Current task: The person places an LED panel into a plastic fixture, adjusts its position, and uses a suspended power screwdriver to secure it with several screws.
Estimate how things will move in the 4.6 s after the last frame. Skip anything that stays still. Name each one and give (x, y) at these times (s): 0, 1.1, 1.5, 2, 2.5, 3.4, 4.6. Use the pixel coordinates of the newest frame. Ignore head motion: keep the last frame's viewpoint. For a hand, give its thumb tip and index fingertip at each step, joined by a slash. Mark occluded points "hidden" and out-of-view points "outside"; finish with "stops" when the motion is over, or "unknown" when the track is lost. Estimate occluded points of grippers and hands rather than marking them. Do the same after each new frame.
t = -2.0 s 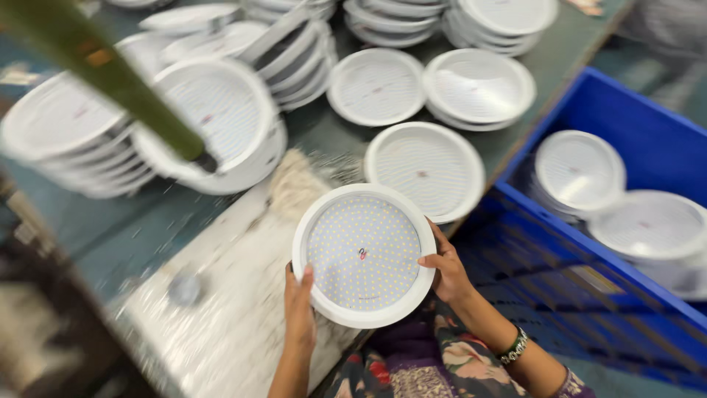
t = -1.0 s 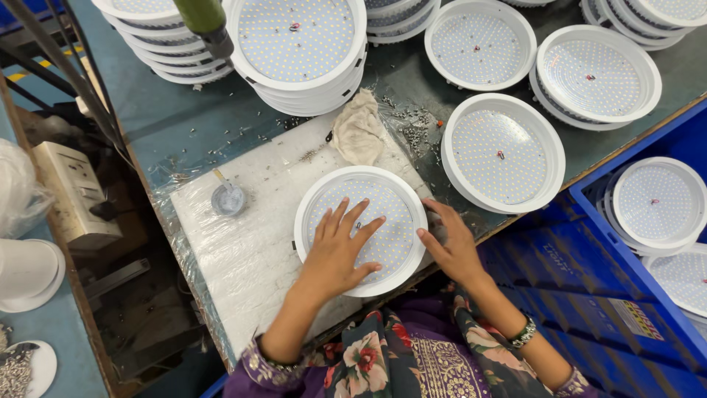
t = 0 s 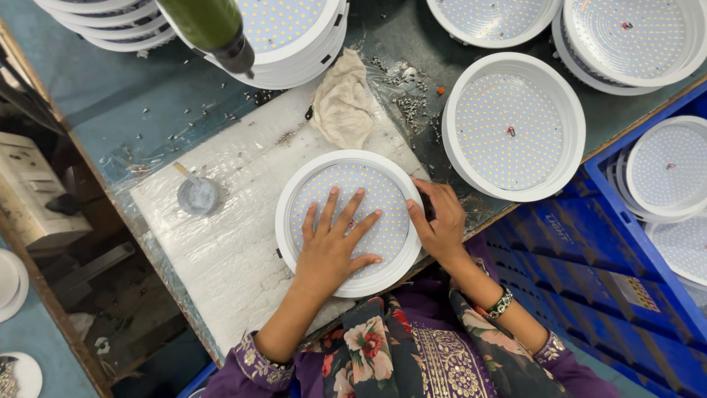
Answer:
round white light fixture with LED panel: (349, 223) (363, 229) (359, 226) (361, 228) (354, 237) stops
left hand: (381, 264)/(379, 212) (306, 212)/(299, 200) (302, 217)/(294, 198) (308, 225)/(295, 194) (311, 243)/(292, 205) (313, 234)/(294, 210) (321, 252)/(291, 213)
right hand: (408, 201)/(414, 181) (391, 252)/(389, 215) (396, 246)/(388, 224) (396, 247)/(394, 221) (397, 232)/(417, 188) (399, 211)/(399, 197) (395, 224)/(400, 191)

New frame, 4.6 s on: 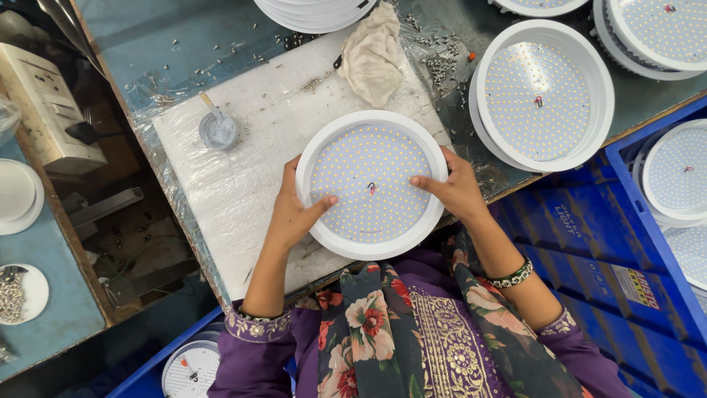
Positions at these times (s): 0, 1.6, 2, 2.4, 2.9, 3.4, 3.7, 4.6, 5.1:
round white light fixture with LED panel: (371, 185) (342, 184) (352, 200) (364, 202) stops
left hand: (335, 199)/(308, 158) (361, 183)/(326, 160) (309, 216)/(274, 172) (367, 255)/(382, 203) (377, 244)/(390, 198) (372, 240)/(380, 203) (367, 233)/(365, 206) (381, 251)/(407, 203) (396, 238)/(401, 191)
right hand: (411, 181)/(419, 151) (394, 173)/(392, 151) (404, 173)/(406, 154) (422, 171)/(414, 158) (421, 166)/(414, 154) (404, 196)/(410, 155) (401, 196)/(406, 160) (424, 164)/(411, 157) (421, 169)/(407, 159)

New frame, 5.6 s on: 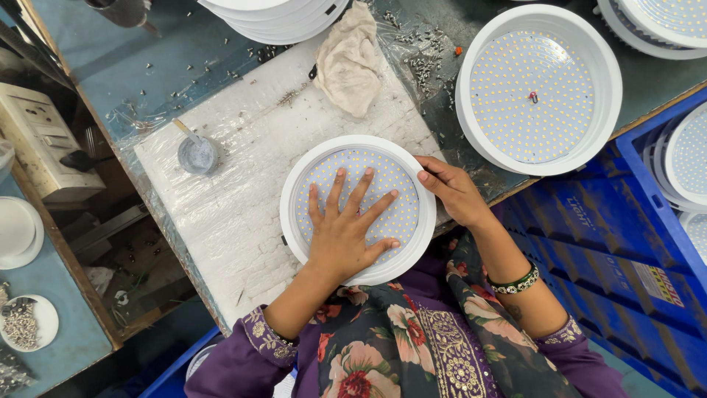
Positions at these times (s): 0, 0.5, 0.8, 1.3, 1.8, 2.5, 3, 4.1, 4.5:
round white light fixture with LED panel: (358, 210) (362, 206) (381, 208) (376, 156) (385, 159) (376, 192) stops
left hand: (401, 244)/(395, 195) (402, 241)/(395, 196) (406, 250)/(396, 205) (401, 215)/(399, 178) (407, 210)/(383, 160) (413, 232)/(410, 178) (402, 241)/(412, 187) (397, 244)/(411, 194) (400, 244)/(414, 193)
right hand: (420, 174)/(406, 163) (431, 177)/(412, 160) (447, 221)/(434, 214) (401, 164)/(399, 157) (433, 158)/(438, 155) (448, 189)/(435, 176) stops

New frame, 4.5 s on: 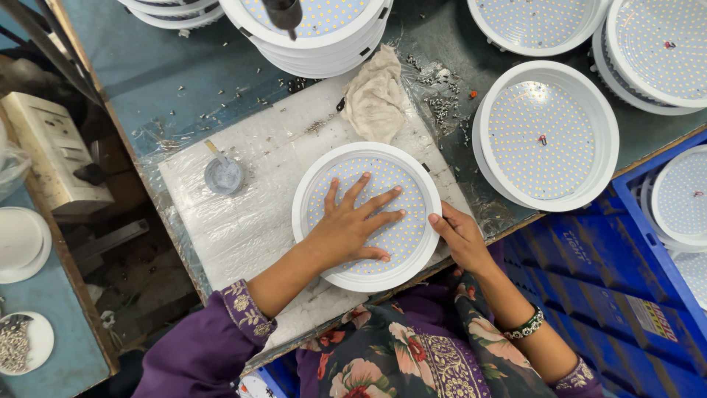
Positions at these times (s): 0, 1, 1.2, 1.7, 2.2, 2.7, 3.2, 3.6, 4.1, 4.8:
round white light fixture with LED panel: (366, 217) (380, 224) (378, 224) (377, 220) (377, 220) (378, 219) (385, 224) (387, 229) (385, 227) (384, 235)
left hand: (385, 266)/(401, 218) (356, 243)/(324, 197) (331, 219)/(309, 189) (325, 216)/(310, 190) (348, 238)/(309, 189) (348, 235)/(309, 189) (346, 228)/(309, 191) (348, 231)/(313, 195) (345, 226)/(312, 194) (355, 254)/(325, 213)
right hand: (432, 217)/(420, 203) (402, 288)/(413, 207) (400, 300)/(404, 215) (396, 294)/(400, 215) (395, 294)/(401, 215) (406, 292)/(402, 229) (515, 330)/(514, 325) (521, 301)/(518, 295) (448, 288)/(449, 283) (424, 251)/(422, 222)

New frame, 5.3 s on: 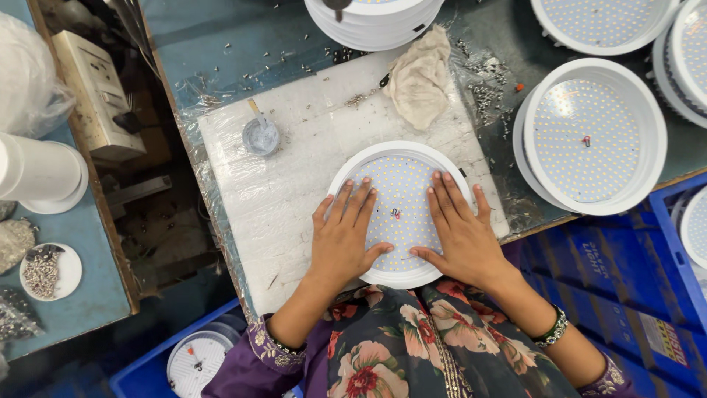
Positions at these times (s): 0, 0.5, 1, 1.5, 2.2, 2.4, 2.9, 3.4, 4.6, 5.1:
bunch of small metal screws: (356, 99) (356, 99) (356, 99) (356, 99) (356, 99) (356, 99) (367, 91) (379, 82) (389, 193) (389, 193)
left hand: (393, 248)/(371, 192) (395, 248)/(373, 194) (394, 250)/(373, 195) (393, 260)/(375, 194) (393, 237)/(375, 183) (377, 158)/(366, 126) (367, 106)/(371, 90) (382, 97)/(383, 89) (365, 127)/(365, 117) (367, 121)/(358, 106)
right hand: (412, 250)/(434, 189) (415, 246)/(433, 188) (414, 248)/(433, 188) (411, 250)/(427, 191) (425, 249)/(432, 210) (470, 240)/(471, 223) (490, 204)/(491, 198) (491, 204)/(490, 201) (483, 205)/(484, 200) (482, 205)/(484, 200)

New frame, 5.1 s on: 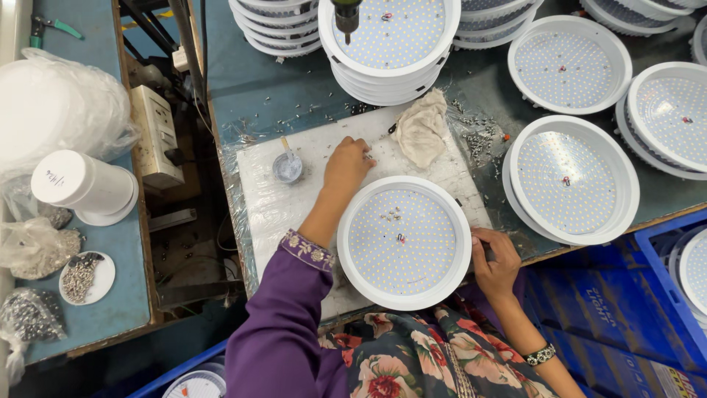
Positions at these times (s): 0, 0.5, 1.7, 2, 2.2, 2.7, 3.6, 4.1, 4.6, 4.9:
green power screwdriver: (346, 9) (346, 9) (314, 2) (382, 57) (494, 132) (526, 180) (494, 219) (491, 222) (482, 219) (477, 220)
single small metal screw: hidden hidden (351, 231) (363, 237) (407, 237) (419, 242) hidden hidden hidden hidden
left hand: (373, 164)/(366, 152) (367, 158)/(367, 146) (341, 227)/(347, 220) (357, 233)/(360, 221) (400, 240)/(394, 212) (416, 241)/(406, 206) (411, 240)/(415, 205) (408, 240)/(413, 208) (407, 240)/(411, 211) (406, 235)/(406, 208)
right hand: (473, 236)/(475, 232) (475, 238)/(476, 233) (317, 17)/outside (358, 20)/outside (423, 177)/(433, 164) (451, 210)/(461, 192) (434, 227)/(448, 213) (431, 229)/(445, 215) (425, 229)/(435, 215) (420, 227)/(432, 216)

